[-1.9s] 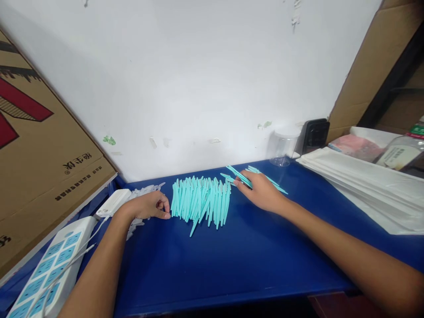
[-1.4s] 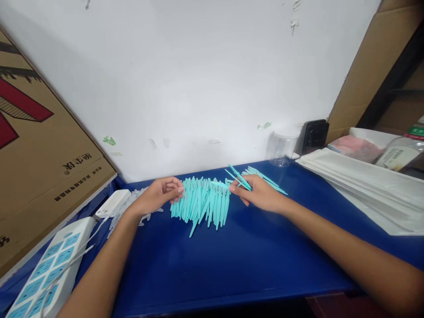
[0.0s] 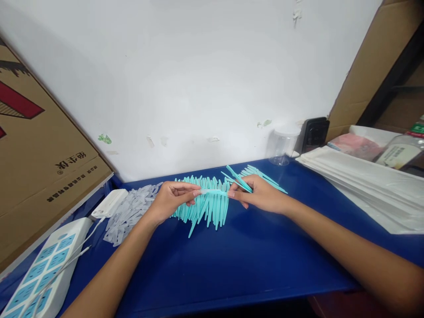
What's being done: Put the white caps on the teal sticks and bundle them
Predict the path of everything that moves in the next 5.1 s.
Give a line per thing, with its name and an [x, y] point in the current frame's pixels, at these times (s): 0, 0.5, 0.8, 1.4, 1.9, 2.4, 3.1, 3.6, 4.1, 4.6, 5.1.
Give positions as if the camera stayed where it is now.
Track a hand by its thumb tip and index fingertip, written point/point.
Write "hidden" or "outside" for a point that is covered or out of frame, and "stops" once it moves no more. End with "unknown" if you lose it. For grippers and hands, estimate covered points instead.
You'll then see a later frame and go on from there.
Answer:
small bunch of teal sticks: [238, 181] [238, 186] [251, 171] [249, 172] [240, 175] [239, 175] [231, 183] [231, 187] [231, 187] [229, 197] [260, 174]
translucent white cap: [204, 191] [212, 199] hidden hidden hidden hidden hidden hidden hidden hidden hidden
translucent white cap: hidden hidden hidden hidden [159, 187] [166, 181] [192, 182] [201, 188] [204, 190] [214, 200] hidden
left hand: [200, 194]/[201, 190] [209, 201]/[210, 198] [180, 187]/[177, 187] [152, 195]/[154, 193] [161, 194]/[160, 195] [170, 183]/[170, 182] [190, 184]/[190, 181] [197, 186]/[198, 187] [201, 188]/[202, 189] [211, 198]/[213, 198] [163, 186]/[158, 186]
right hand: [229, 196]/[233, 201] [228, 202]/[236, 207] [247, 176]/[254, 183] [245, 173]/[252, 180] [238, 179]/[246, 187] [236, 181]/[242, 188] [231, 191]/[232, 193] [229, 196]/[229, 199] [229, 196]/[228, 199] [229, 206]/[237, 211] [259, 175]/[263, 179]

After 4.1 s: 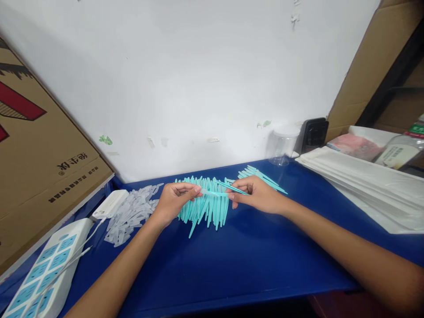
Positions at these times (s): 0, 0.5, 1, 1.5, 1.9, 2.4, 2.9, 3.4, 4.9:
small bunch of teal sticks: [231, 188] [228, 198] [260, 174] [241, 183] [249, 178] [245, 173] [232, 178] [232, 178] [228, 190]
translucent white cap: [204, 191] [214, 201] hidden hidden hidden hidden hidden hidden hidden
translucent white cap: hidden hidden hidden hidden [161, 202] [164, 196] [173, 178] [180, 182] [202, 190]
left hand: [200, 189]/[201, 189] [211, 199]/[212, 199] [163, 187]/[158, 187] [163, 196]/[156, 196] [165, 206]/[161, 202] [166, 199]/[161, 202] [175, 177]/[179, 176] [180, 177]/[184, 179] [201, 185]/[198, 193]
right hand: [229, 197]/[227, 200] [228, 206]/[236, 212] [258, 176]/[263, 180] [241, 189]/[247, 186] [249, 183]/[255, 180] [246, 175]/[247, 178] [237, 180]/[240, 189] [235, 180]/[240, 191] [227, 195]/[231, 199]

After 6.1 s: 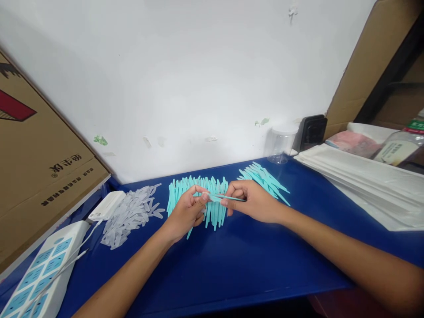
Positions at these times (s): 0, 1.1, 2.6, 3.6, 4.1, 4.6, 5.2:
small bunch of teal sticks: [224, 198] [236, 173] [224, 190] [256, 178] hidden hidden hidden
handful of teal sticks: hidden hidden hidden hidden [226, 195] [231, 190] [236, 171]
translucent white cap: hidden [196, 190] [206, 190] hidden hidden hidden hidden
left hand: [210, 194]/[208, 197] [198, 185]/[198, 190] [204, 190]/[204, 188] [183, 186]/[180, 184] [164, 185]/[158, 188] [168, 186]/[161, 188] [155, 188]/[149, 189]
right hand: [222, 204]/[230, 205] [236, 176]/[238, 184] [231, 192]/[234, 201] [253, 175]/[257, 181] [219, 202]/[231, 199] [235, 198]/[238, 200] [238, 174]/[244, 182]

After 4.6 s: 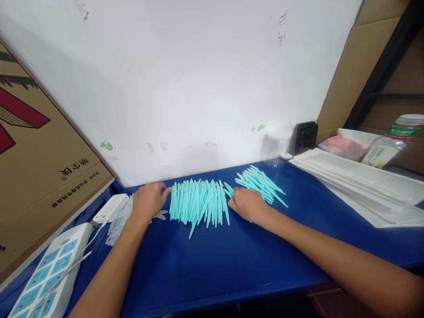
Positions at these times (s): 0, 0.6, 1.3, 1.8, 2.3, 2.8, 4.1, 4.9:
handful of teal sticks: [231, 192] [235, 174] [232, 177] [232, 177] [233, 175] [233, 174] [233, 174] [231, 176]
handful of translucent white caps: hidden [151, 190] [159, 208] [159, 208] [152, 184] [142, 181] hidden [188, 188]
left hand: [171, 188]/[164, 190] [158, 190]/[153, 191] [167, 216]/[163, 214] [166, 214]/[162, 215] [161, 182]/[157, 182] [152, 175]/[145, 185] unknown
right hand: [234, 199]/[237, 201] [236, 176]/[242, 184] [234, 182]/[240, 187] [234, 181]/[240, 187] [235, 179]/[243, 185] [234, 179]/[243, 185] [235, 179]/[241, 185] [233, 180]/[238, 188]

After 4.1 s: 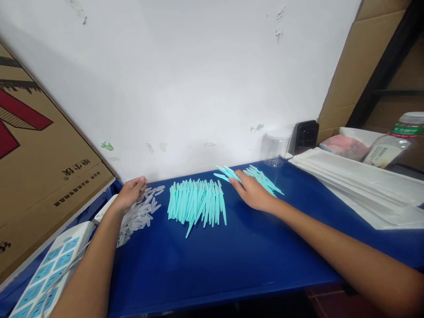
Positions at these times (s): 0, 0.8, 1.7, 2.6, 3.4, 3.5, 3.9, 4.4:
handful of teal sticks: [229, 175] [227, 177] [221, 189] [221, 192] [220, 192] [221, 188] [223, 183] [221, 189]
handful of translucent white caps: hidden [184, 188] [197, 202] [198, 206] [197, 202] [196, 196] [188, 194] [187, 193]
right hand: [231, 180]/[238, 185] [228, 181]/[234, 188] [221, 194]/[230, 198] [222, 200]/[228, 202] [220, 200]/[226, 203] [221, 193]/[226, 198] [224, 187]/[228, 193] [222, 195]/[227, 198]

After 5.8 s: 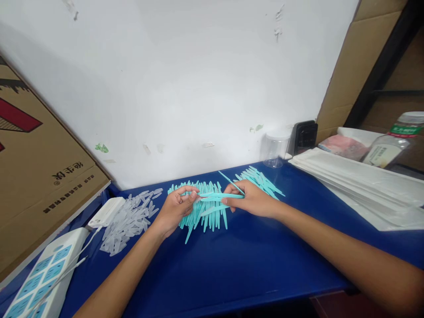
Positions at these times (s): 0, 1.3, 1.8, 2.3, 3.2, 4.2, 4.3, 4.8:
left hand: [198, 193]/[199, 194] [199, 191]/[205, 193] [190, 185]/[195, 195] [200, 193]/[200, 201] [189, 192]/[195, 188] [200, 194]/[200, 201] [201, 195]/[201, 201] [201, 197]/[204, 205]
right hand: [223, 203]/[228, 204] [220, 208]/[226, 210] [220, 202]/[225, 205] [221, 200]/[225, 203] [223, 190]/[226, 200] [223, 194]/[225, 201] [222, 196]/[225, 202] [223, 192]/[226, 199]

